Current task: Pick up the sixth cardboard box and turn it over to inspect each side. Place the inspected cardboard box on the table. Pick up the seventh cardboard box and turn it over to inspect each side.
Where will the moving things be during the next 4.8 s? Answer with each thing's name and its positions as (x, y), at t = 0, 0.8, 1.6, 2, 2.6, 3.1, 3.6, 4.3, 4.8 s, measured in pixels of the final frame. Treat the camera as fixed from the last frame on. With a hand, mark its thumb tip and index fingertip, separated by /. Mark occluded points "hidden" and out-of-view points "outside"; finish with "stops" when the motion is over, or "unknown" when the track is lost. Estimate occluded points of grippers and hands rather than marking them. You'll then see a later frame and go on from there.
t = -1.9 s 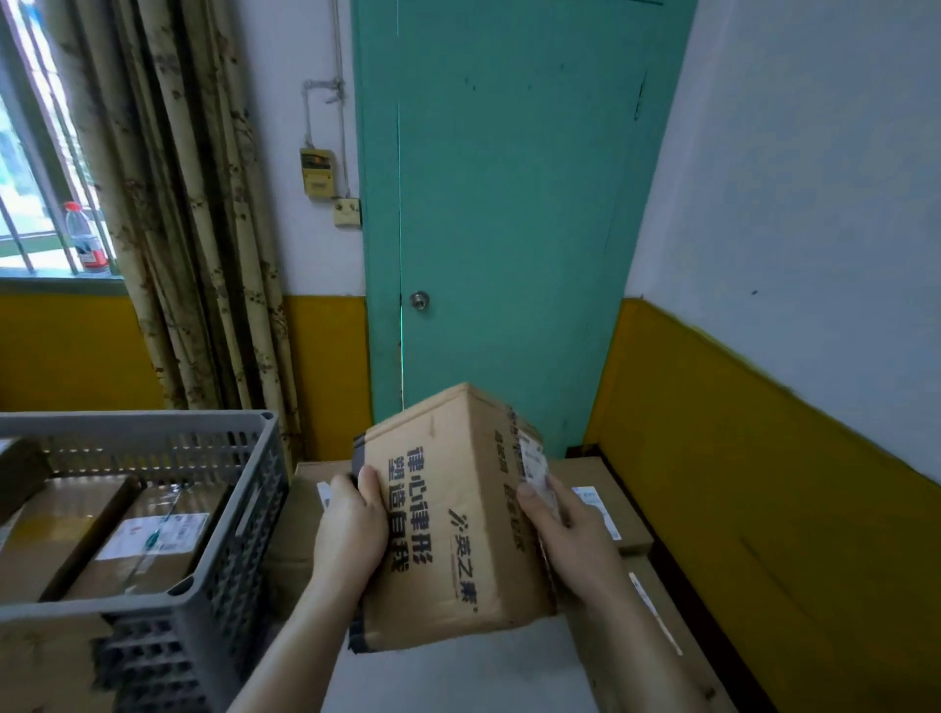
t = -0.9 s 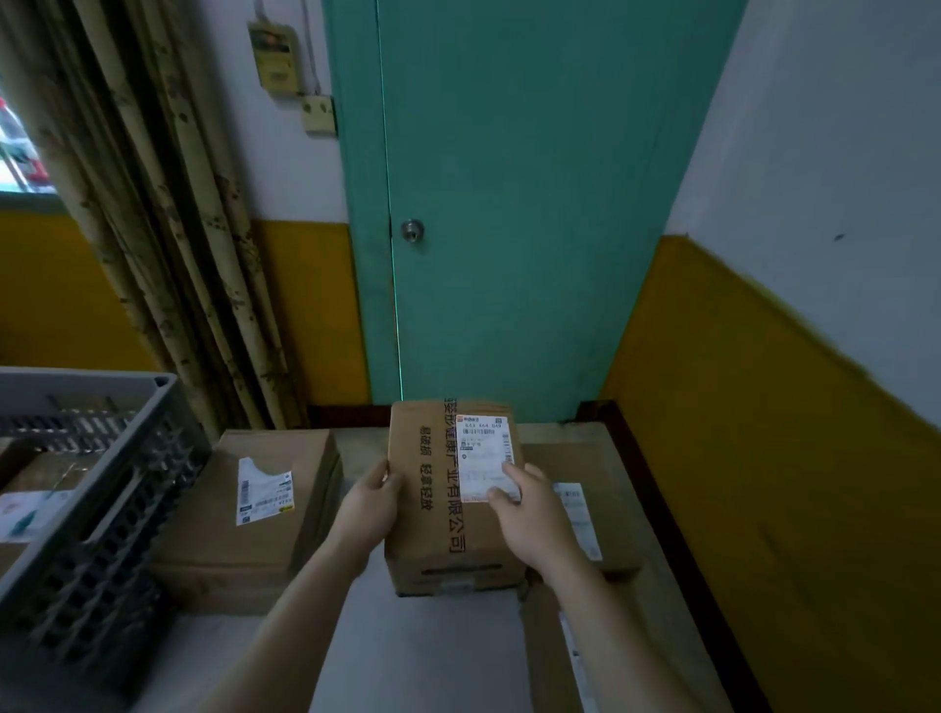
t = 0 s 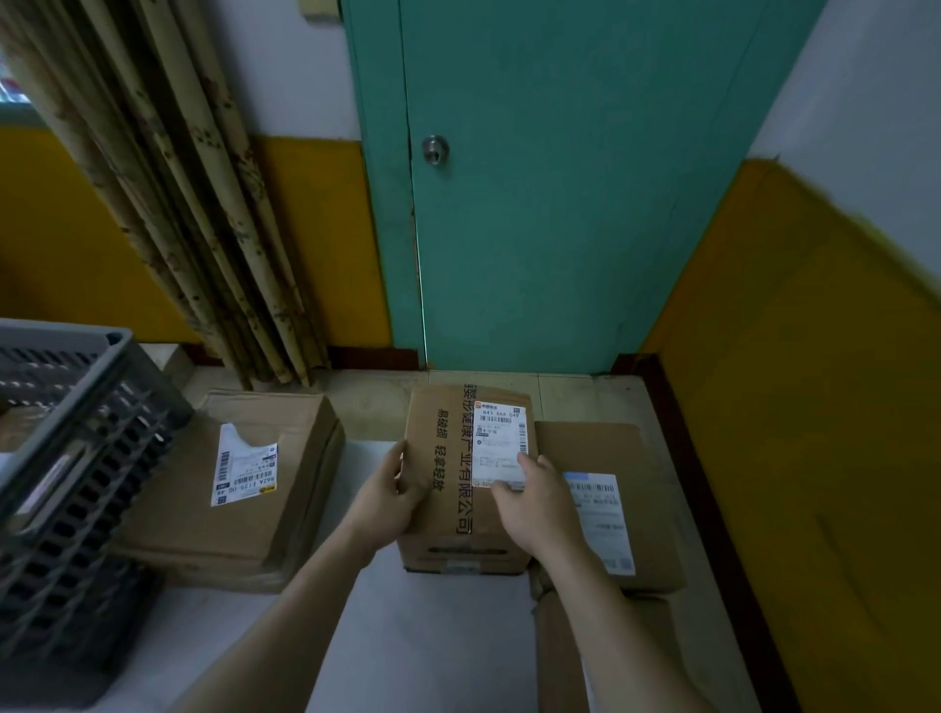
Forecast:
plain cardboard box with torn white label: (235, 485) (235, 485) (263, 492) (274, 488) (251, 539) (185, 616) outside outside outside
left hand: (427, 473)/(406, 436) (227, 468)/(212, 455) (183, 504)/(161, 509) (172, 478)/(148, 495) outside/(78, 555) outside outside unknown
right hand: (497, 478)/(504, 463) (343, 466)/(379, 429) (275, 503)/(287, 512) (297, 536)/(298, 531) outside/(270, 673) outside unknown

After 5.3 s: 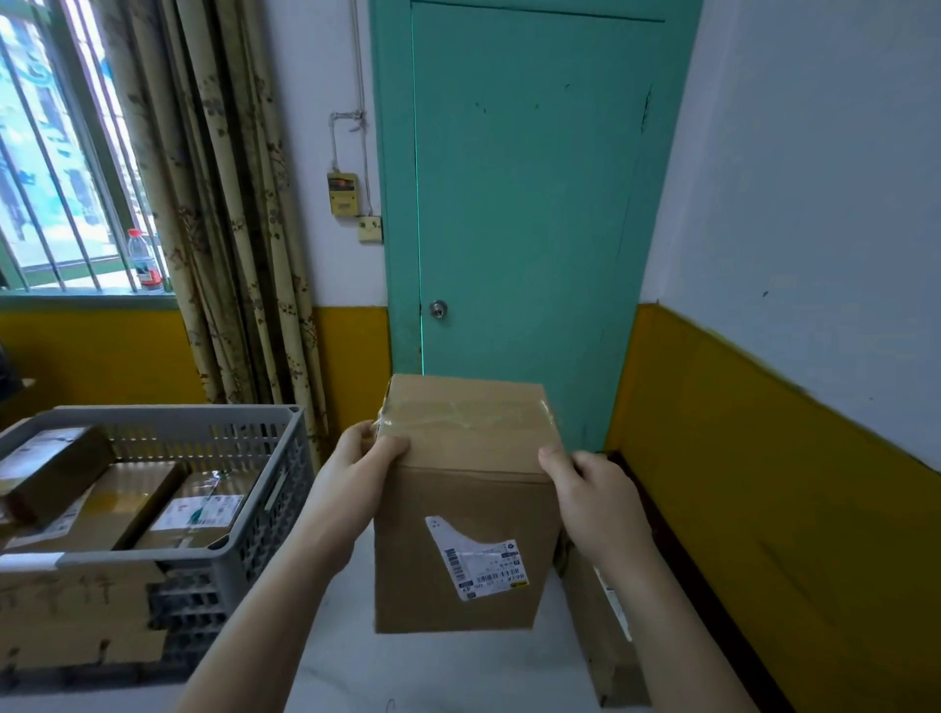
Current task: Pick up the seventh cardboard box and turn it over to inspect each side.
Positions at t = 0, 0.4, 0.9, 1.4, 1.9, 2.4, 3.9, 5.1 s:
plain cardboard box with torn white label: (465, 497) (480, 470) (473, 474) (472, 495) (482, 493) (474, 453) (458, 457) (466, 484)
left hand: (399, 425)/(391, 419) (423, 432)/(408, 423) (418, 437)/(385, 416) (420, 423)/(394, 433) (403, 413)/(403, 437) (424, 462)/(423, 436) (410, 418)/(381, 404) (421, 432)/(415, 421)
right hand: (543, 444)/(570, 498) (541, 446)/(539, 472) (533, 451)/(531, 473) (526, 447)/(538, 462) (551, 419)/(555, 463) (530, 464)/(533, 438) (478, 480)/(524, 418) (514, 444)/(520, 428)

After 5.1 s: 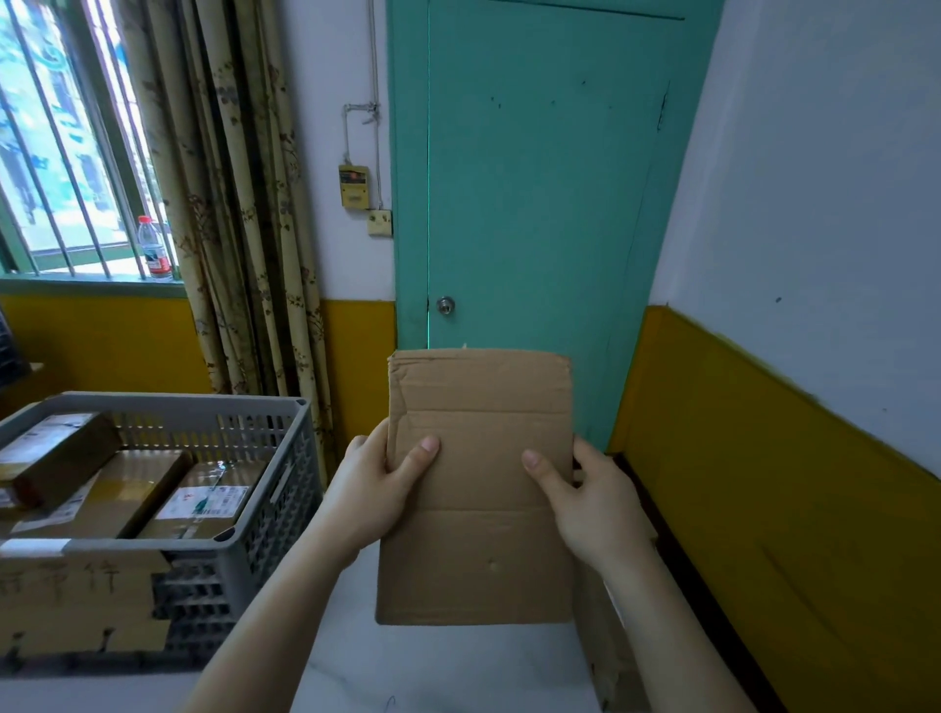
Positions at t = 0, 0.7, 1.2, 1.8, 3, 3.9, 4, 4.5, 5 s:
plain cardboard box with torn white label: (478, 485) (466, 495) (471, 470) (472, 447) (466, 427) (472, 426) (478, 427) stops
left hand: (434, 430)/(426, 419) (421, 413)/(407, 429) (415, 431)/(404, 403) (426, 410)/(383, 405) (412, 421)/(383, 387) (395, 423)/(374, 392) (398, 428)/(384, 396) (477, 453)/(443, 404) (469, 474)/(429, 402)
right hand: (528, 446)/(535, 429) (533, 437)/(525, 446) (536, 434)/(549, 481) (531, 418)/(532, 437) (534, 453)/(534, 460) (565, 418)/(553, 417) (559, 423)/(571, 412) (529, 448)/(562, 402) (503, 477)/(525, 424)

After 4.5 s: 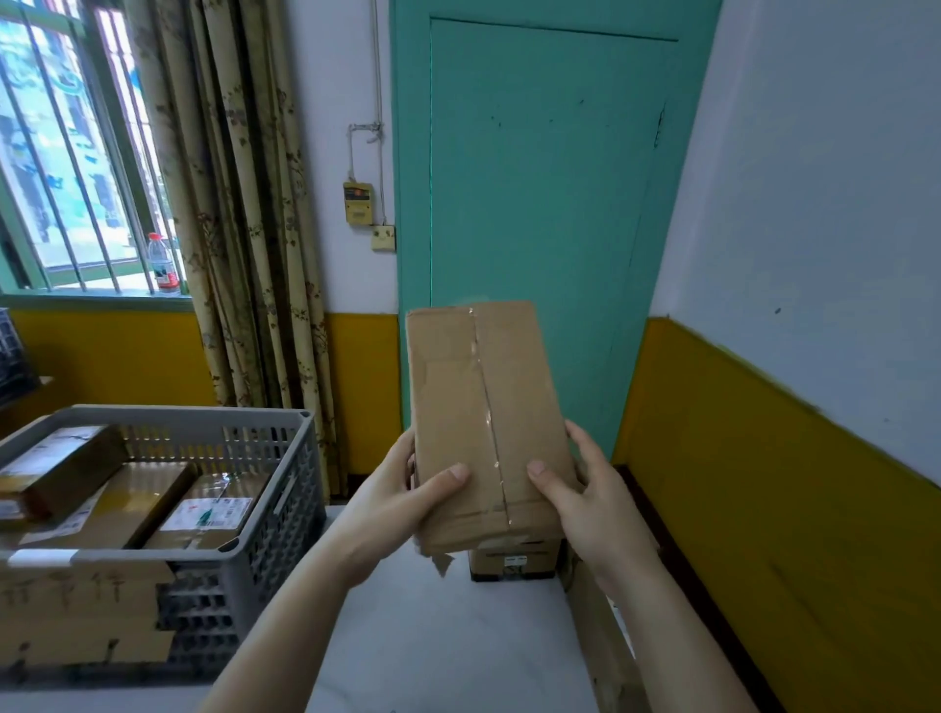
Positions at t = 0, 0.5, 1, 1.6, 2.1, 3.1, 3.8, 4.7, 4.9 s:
plain cardboard box with torn white label: (484, 426) (481, 433) (475, 450) (478, 488) (473, 522) (472, 512) (462, 539) (485, 506) (471, 496)
left hand: (475, 463)/(442, 416) (468, 483)/(429, 413) (455, 441)/(418, 418) (456, 447)/(414, 439) (457, 436)/(427, 419) (445, 430)/(421, 423) (449, 458)/(401, 418) (438, 437)/(420, 406) (406, 419)/(407, 417)
right hand: (526, 457)/(559, 412) (501, 486)/(522, 434) (510, 448)/(540, 449) (520, 440)/(529, 456) (524, 428)/(517, 431) (528, 427)/(521, 455) (536, 455)/(556, 430) (552, 454)/(567, 426) (570, 453)/(555, 431)

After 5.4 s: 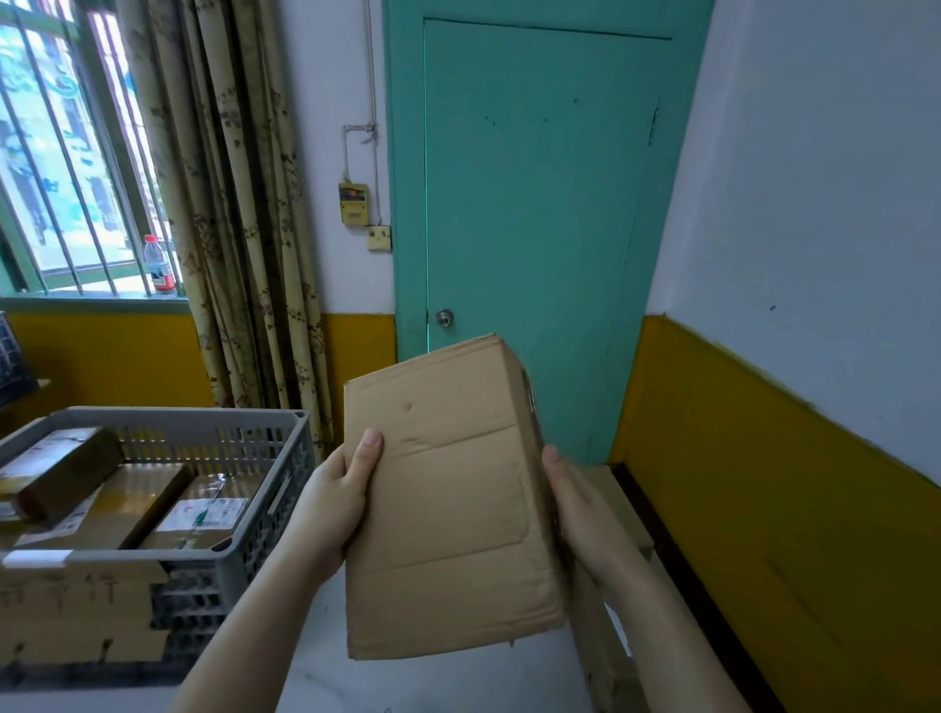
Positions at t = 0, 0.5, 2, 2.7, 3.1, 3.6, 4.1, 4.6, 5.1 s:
plain cardboard box with torn white label: (453, 500) (478, 504) (485, 511) (475, 491) (484, 502) (467, 505) (468, 517) (465, 500) (466, 523)
left hand: (376, 427)/(388, 449) (426, 423)/(405, 429) (445, 437)/(411, 431) (438, 455)/(414, 430) (448, 484)/(430, 430) (417, 452)/(408, 429) (383, 435)/(414, 449) (423, 461)/(411, 441) (374, 440)/(406, 453)
right hand: (552, 436)/(538, 438) (519, 449)/(532, 439) (508, 484)/(510, 451) (508, 500)/(524, 438) (521, 471)/(538, 431) (537, 461)/(542, 429) (520, 478)/(521, 435) (547, 450)/(514, 451) (537, 470)/(538, 444)

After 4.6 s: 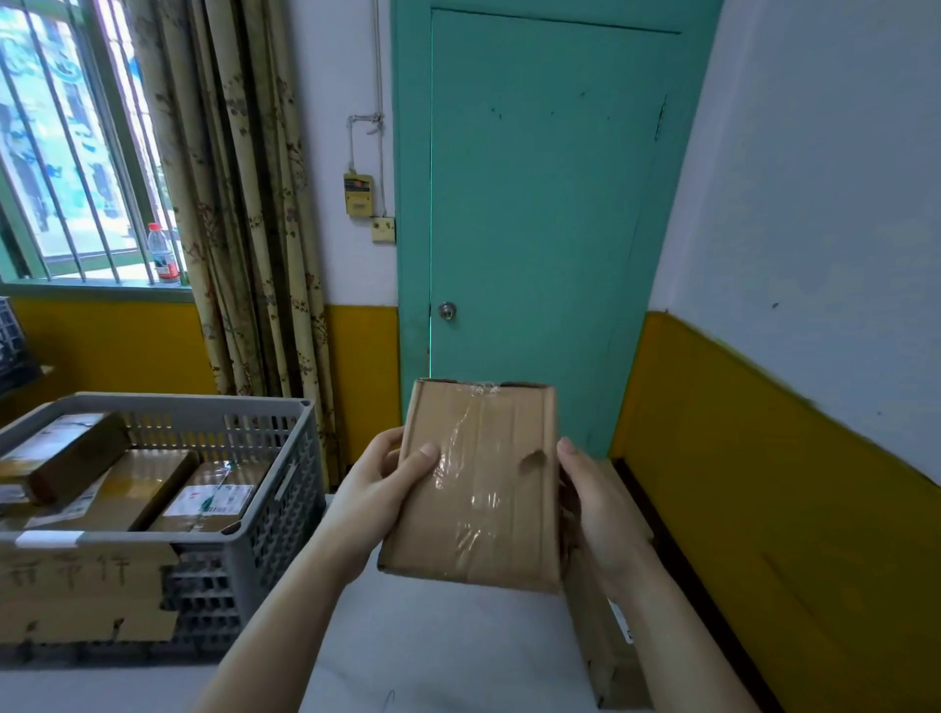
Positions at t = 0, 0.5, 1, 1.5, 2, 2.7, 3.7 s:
plain cardboard box with torn white label: (475, 485) (475, 508) (494, 530) (494, 533) (521, 555) (535, 623) (536, 606)
left hand: (434, 446)/(421, 428) (386, 425)/(417, 440) (444, 455)/(439, 421) (440, 442)/(419, 431) (464, 491)/(453, 480) (483, 577)/(479, 576) (483, 566)/(458, 558)
right hand: (557, 437)/(523, 439) (546, 456)/(546, 433) (579, 436)/(569, 436) (562, 470)/(587, 455) (557, 531)/(587, 501) (566, 591)/(582, 567) (559, 575)/(572, 554)

